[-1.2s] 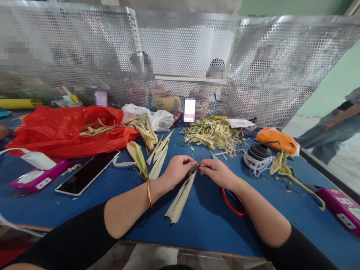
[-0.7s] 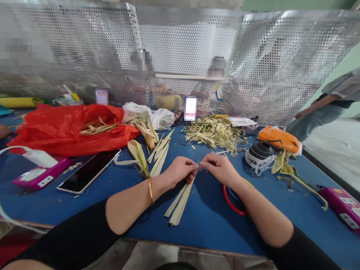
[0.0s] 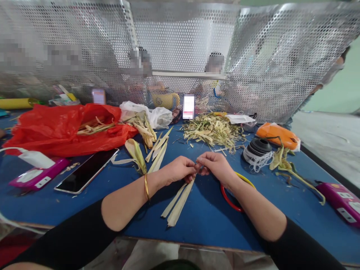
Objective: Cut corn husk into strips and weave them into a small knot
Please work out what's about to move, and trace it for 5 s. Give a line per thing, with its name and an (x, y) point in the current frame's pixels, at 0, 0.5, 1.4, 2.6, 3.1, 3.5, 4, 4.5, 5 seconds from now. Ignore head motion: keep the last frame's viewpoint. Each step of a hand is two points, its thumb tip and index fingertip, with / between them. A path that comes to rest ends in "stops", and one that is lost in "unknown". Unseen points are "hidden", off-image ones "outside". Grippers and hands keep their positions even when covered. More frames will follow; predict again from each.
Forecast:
bundle of pale corn husk strips: (182, 197) (182, 197) (183, 193) (182, 188) (177, 185) (179, 185) (180, 181) (183, 176) (182, 177)
left hand: (202, 172)/(197, 176) (201, 169)/(200, 175) (200, 167)/(197, 166) (193, 165)/(197, 166) (196, 160)/(198, 162) (199, 160)/(198, 161) (194, 155)/(193, 158) (187, 151)/(187, 156) (189, 151)/(188, 155)
right hand: (195, 159)/(198, 163) (202, 154)/(199, 149) (199, 169)/(202, 173) (204, 167)/(197, 162) (197, 165)/(197, 159) (196, 162)/(198, 158) (201, 160)/(201, 154) (204, 160)/(199, 158) (200, 161)/(200, 164)

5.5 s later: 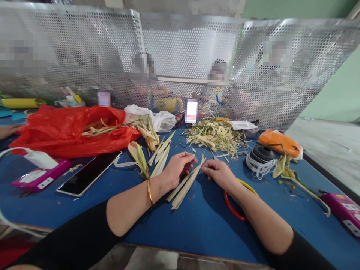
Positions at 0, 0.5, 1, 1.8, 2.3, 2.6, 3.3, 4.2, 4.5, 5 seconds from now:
bundle of pale corn husk strips: (187, 184) (184, 185) (185, 189) (185, 190) (184, 195) (185, 192) (185, 191) (186, 192) (186, 195) (181, 188)
left hand: (196, 157)/(194, 160) (196, 156)/(190, 160) (197, 159)/(192, 163) (204, 167)/(200, 174) (203, 175)/(206, 178) (203, 167)/(204, 174) (203, 168)/(201, 169) (199, 168)/(200, 167) (197, 166)/(200, 168) (197, 165)/(200, 167)
right hand: (200, 168)/(204, 174) (204, 160)/(207, 170) (201, 161)/(204, 171) (199, 164)/(202, 172) (200, 164)/(201, 170) (204, 162)/(201, 161) (202, 168)/(206, 175) (202, 169)/(197, 164) (202, 168)/(198, 163) (198, 169)/(197, 168)

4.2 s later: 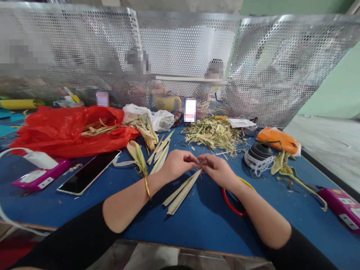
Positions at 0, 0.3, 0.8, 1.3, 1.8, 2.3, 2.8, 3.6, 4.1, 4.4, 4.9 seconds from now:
bundle of pale corn husk strips: (185, 190) (186, 192) (180, 186) (181, 184) (182, 183) (186, 177) (182, 185) (188, 179) (181, 179) (177, 170) (174, 158)
scissors with red and yellow handles: (224, 193) (224, 193) (224, 193) (224, 193) (224, 193) (224, 193) (224, 193) (224, 193) (224, 193) (224, 193) (228, 176)
left hand: (198, 166)/(199, 165) (196, 164)/(199, 165) (196, 162)/(199, 164) (198, 162)/(199, 164) (196, 158)/(196, 160) (192, 152)/(192, 157) (194, 155)/(191, 159) (207, 167)/(205, 165) (205, 155)/(201, 160) (206, 146)/(196, 151) (200, 136)/(191, 141)
right hand: (201, 167)/(196, 161) (201, 166)/(196, 161) (197, 167)/(196, 166) (198, 165)/(199, 166) (204, 159)/(205, 161) (205, 156)/(207, 162) (200, 162)/(203, 167) (201, 156)/(204, 164) (202, 161)/(200, 168) (215, 172)/(210, 169) (244, 195)/(232, 179)

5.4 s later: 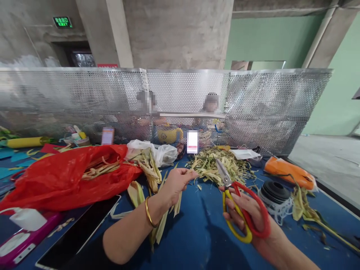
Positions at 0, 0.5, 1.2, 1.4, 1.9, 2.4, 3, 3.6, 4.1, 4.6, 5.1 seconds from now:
bundle of pale corn husk strips: (178, 202) (177, 205) (180, 202) (180, 203) (183, 204) (185, 204) (189, 215) (193, 211) (203, 217) (234, 177) (219, 173)
scissors with red and yellow handles: (234, 195) (226, 209) (227, 210) (226, 209) (233, 200) (215, 219) (217, 222) stops
left hand: (200, 173)/(193, 178) (200, 174)/(196, 178) (201, 181)/(199, 188) (202, 182)/(198, 190) (204, 179)/(197, 182) (204, 178)/(198, 180) (212, 187)/(204, 191) (200, 178)/(207, 186) (205, 181)/(213, 182) (212, 193)/(214, 186) (223, 203)/(225, 211)
right hand: (233, 197)/(224, 192) (232, 196)/(212, 214) (229, 198)/(209, 216) (226, 199)/(208, 215) (224, 200)/(216, 204) (220, 222)/(218, 223) (206, 191)/(213, 202) (236, 172)/(233, 168) (208, 204)/(198, 198) (226, 180)/(225, 180) (217, 182)/(219, 186)

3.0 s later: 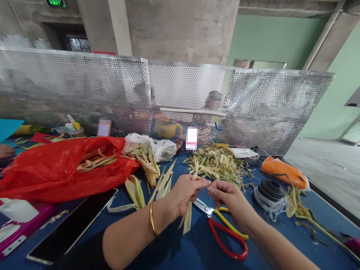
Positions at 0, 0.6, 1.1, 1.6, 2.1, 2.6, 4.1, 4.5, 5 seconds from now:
bundle of pale corn husk strips: (188, 210) (192, 206) (202, 212) (234, 174) (219, 170) (222, 173) (204, 181) (203, 183) (209, 187)
left hand: (212, 183)/(204, 186) (199, 174)/(207, 182) (205, 177)/(213, 179) (211, 189)/(213, 182) (223, 199)/(224, 207) (220, 188)/(224, 201) (207, 178)/(209, 185) (209, 181)/(211, 186) (215, 186)/(214, 194)
right hand: (207, 187)/(212, 197) (235, 169)/(232, 165) (208, 199)/(198, 194) (226, 176)/(225, 177) (218, 179)/(219, 182) (222, 174)/(222, 180) (216, 183)/(213, 181) (221, 183)/(215, 184) (225, 185)/(217, 183)

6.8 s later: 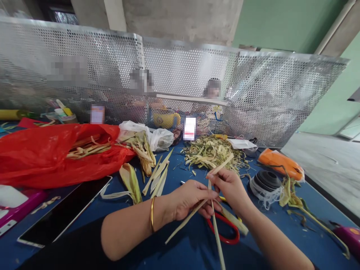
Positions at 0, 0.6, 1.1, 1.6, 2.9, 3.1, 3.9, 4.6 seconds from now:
bundle of pale corn husk strips: (210, 184) (195, 176) (198, 178) (206, 174) (202, 175) (213, 176) (215, 170) (204, 173)
left hand: (222, 195)/(218, 203) (198, 168)/(202, 170) (202, 171)/(206, 175) (203, 170)/(208, 171) (200, 168)/(203, 169) (210, 175)/(210, 183) (216, 184)/(210, 178) (206, 174)/(204, 174)
right hand: (207, 173)/(209, 179) (199, 199)/(194, 196) (195, 200)/(187, 194) (210, 173)/(207, 176) (205, 184)/(201, 188) (217, 176)/(215, 181) (216, 173)/(218, 180) (213, 176)/(207, 174)

